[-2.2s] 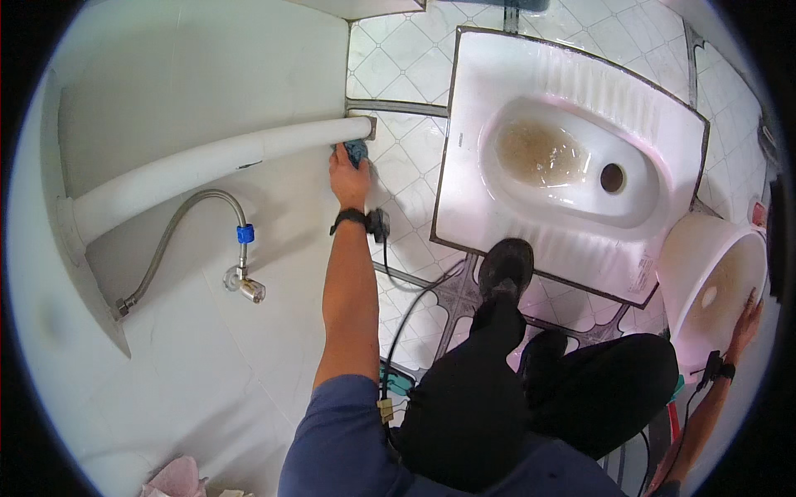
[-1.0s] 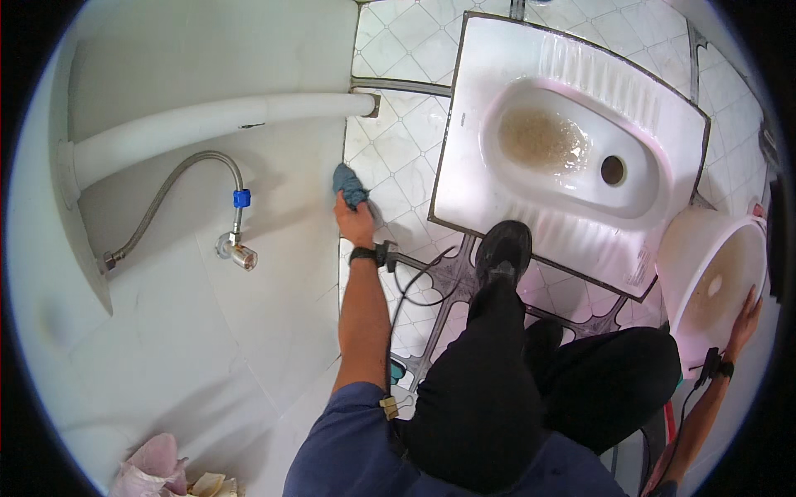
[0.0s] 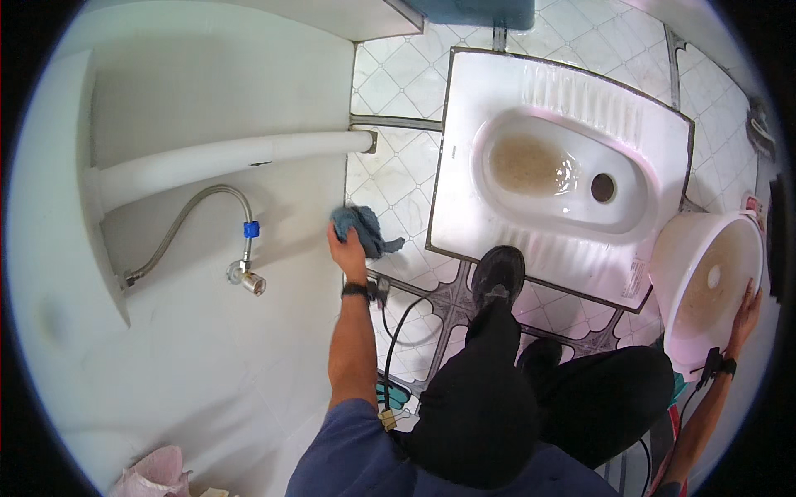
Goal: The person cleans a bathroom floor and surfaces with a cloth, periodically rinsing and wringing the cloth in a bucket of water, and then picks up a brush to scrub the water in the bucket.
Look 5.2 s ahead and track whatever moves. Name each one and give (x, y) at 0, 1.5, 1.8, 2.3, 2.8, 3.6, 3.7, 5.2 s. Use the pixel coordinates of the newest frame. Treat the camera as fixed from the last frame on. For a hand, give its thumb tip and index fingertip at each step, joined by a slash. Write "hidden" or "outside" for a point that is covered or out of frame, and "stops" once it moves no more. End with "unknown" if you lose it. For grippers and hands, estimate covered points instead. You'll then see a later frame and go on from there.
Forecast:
blue-grey cleaning cloth: (361, 229) (389, 120) (425, 128) (676, 185) (687, 255) (665, 231) (668, 237) (764, 304)
left hand: (350, 229)/(333, 220) (397, 130)/(381, 108) (428, 142)/(416, 118) (678, 189)/(687, 145) (681, 243)/(691, 248) (679, 208)/(688, 206) (680, 211)/(688, 206) (760, 313)/(765, 286)
right hand: (751, 287)/(757, 281) (745, 298)/(753, 293) (743, 287)/(751, 287) (727, 314)/(735, 304) (711, 303)/(734, 303) (718, 284)/(740, 285) (718, 288)/(738, 290) unknown

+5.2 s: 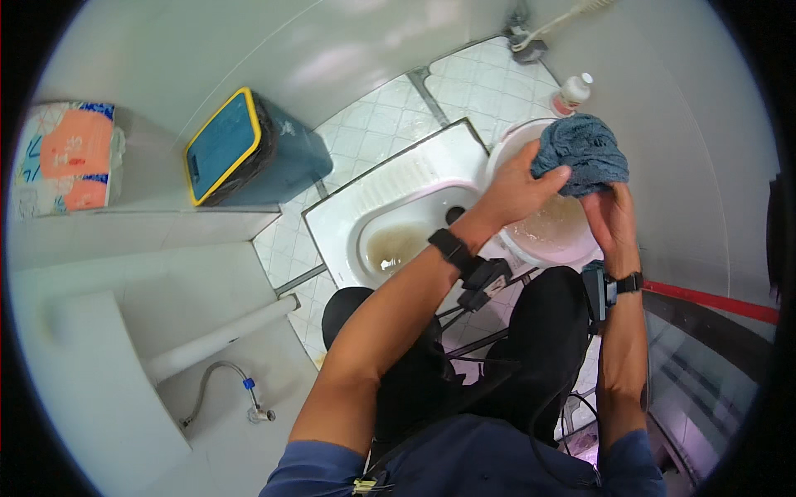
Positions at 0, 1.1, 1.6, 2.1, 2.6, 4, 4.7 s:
blue-grey cleaning cloth: (581, 154) (603, 155) (598, 158) (604, 168) (587, 166) (585, 86) (348, 145)
left hand: (566, 171)/(564, 148) (586, 154)/(566, 136) (560, 118)/(579, 137) (568, 144)/(583, 161) (568, 129)/(566, 140) (574, 150)/(509, 49) (331, 151)/(315, 124)
right hand: (608, 167)/(594, 148) (607, 165)/(588, 159) (581, 168)/(590, 141) (577, 165)/(580, 155) (594, 130)/(582, 137) (613, 62)/(592, 55) (622, 173)/(633, 151)

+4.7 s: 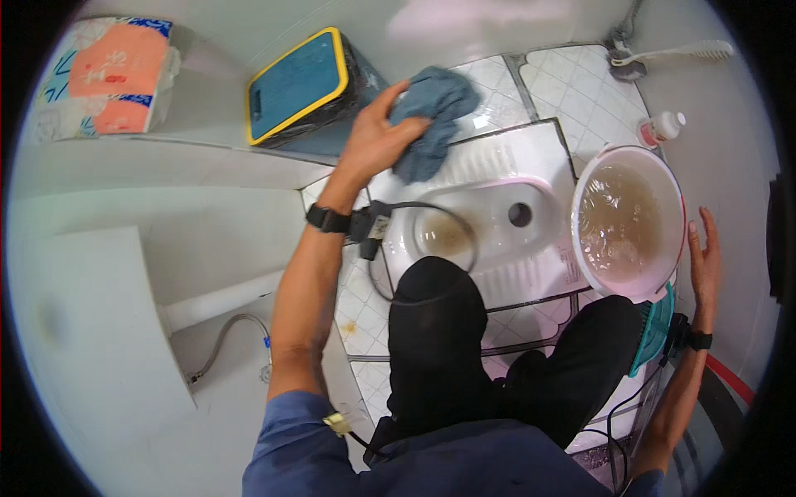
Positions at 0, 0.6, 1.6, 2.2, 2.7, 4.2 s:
blue trash bin with yellow-rimmed lid: (311, 94) (311, 94) (315, 100) (315, 101) (326, 124) (283, 226)
left hand: (424, 120)/(406, 85) (303, 127)/(294, 105) (275, 144)/(253, 129) (287, 142)/(258, 109) (310, 166)/(282, 139) (267, 276)/(238, 253)
right hand: (691, 223)/(703, 204) (673, 237)/(681, 224) stops

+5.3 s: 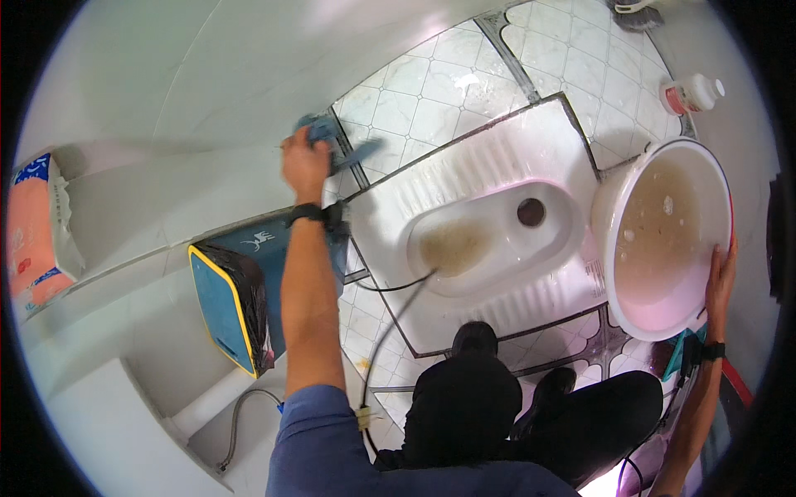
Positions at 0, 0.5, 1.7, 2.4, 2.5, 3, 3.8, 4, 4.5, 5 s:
blue-grey cleaning cloth: (320, 133) (293, 149) (295, 171) (515, 156) (510, 163) (308, 173) (339, 104) (423, 64) (447, 149) (333, 190)
left hand: (320, 144)/(306, 129) (300, 143)/(281, 147) (311, 182)/(294, 173) (505, 182)/(508, 157) (487, 184)/(490, 158) (323, 181)/(302, 179) (360, 107)/(337, 100) (445, 80)/(429, 58) (438, 168)/(436, 143) (356, 206)/(334, 194)
right hand: (718, 247)/(728, 229) (722, 257)/(733, 241) (717, 235)/(727, 215) (714, 225)/(723, 205) (715, 230)/(724, 210) (717, 236)/(727, 217) (724, 244)/(734, 226) (720, 241)/(730, 222) (715, 229)/(724, 208) (714, 229)/(720, 210)

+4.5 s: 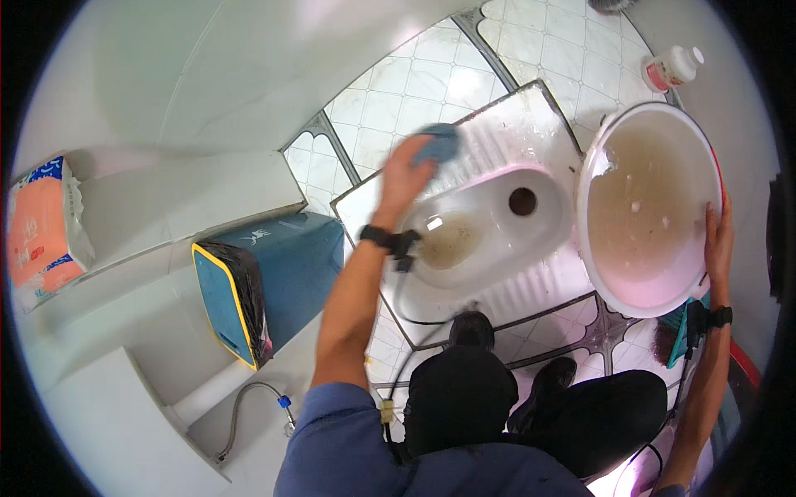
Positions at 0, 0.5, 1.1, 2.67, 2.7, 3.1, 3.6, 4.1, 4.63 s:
blue-grey cleaning cloth: (437, 143) (333, 188) (468, 126) (672, 202) stops
blue trash bin with yellow-rimmed lid: (265, 282) (265, 282) (265, 282) (276, 274) (277, 273) (274, 276) (279, 194) (286, 142) (274, 137)
left hand: (428, 161)/(425, 138) (355, 203)/(334, 192) (468, 157)/(466, 131) (224, 306)/(213, 312) (224, 305)/(216, 312) (225, 309)/(223, 316) (213, 226)/(206, 233) (220, 167)/(209, 173) (201, 159)/(200, 166)
right hand: (711, 207)/(719, 185) (710, 207)/(715, 188) (711, 204)/(719, 182) (694, 189)/(699, 168) (696, 189)/(701, 169) (695, 192)/(702, 171) (696, 192)/(699, 173) (700, 193)/(705, 175) (705, 199)/(711, 181)

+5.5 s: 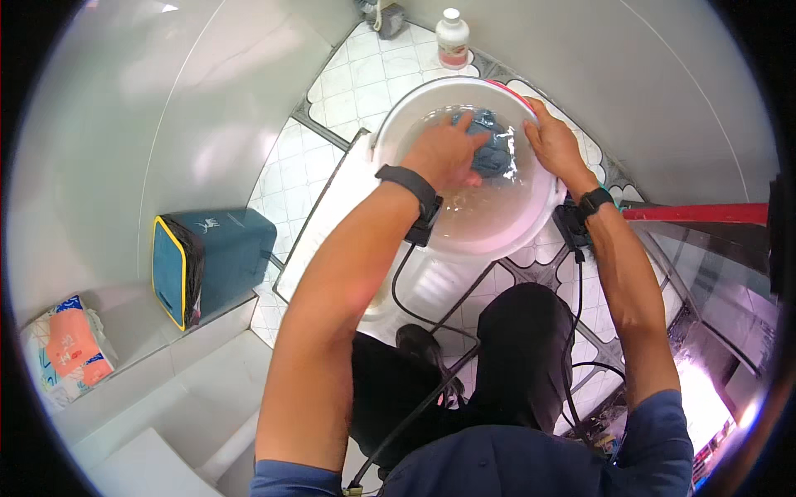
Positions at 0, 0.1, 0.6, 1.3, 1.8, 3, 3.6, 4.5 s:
blue-grey cleaning cloth: (485, 142) (481, 150) (466, 195) (514, 113) (515, 131) (442, 158) (466, 177) (438, 122)
left hand: (472, 178)/(485, 141) (466, 193)/(471, 169) (470, 182)/(475, 180) (448, 104)/(467, 122) (435, 97)/(473, 90) (394, 120)/(447, 112) (439, 128)/(473, 129) (424, 109)/(427, 93)
right hand: (528, 122)/(527, 102) (529, 122)/(528, 101) (517, 143)/(523, 89) (549, 120)/(542, 95) (546, 147)/(547, 101) (435, 159)/(438, 123) (449, 161)/(461, 144) (454, 92)/(444, 94)

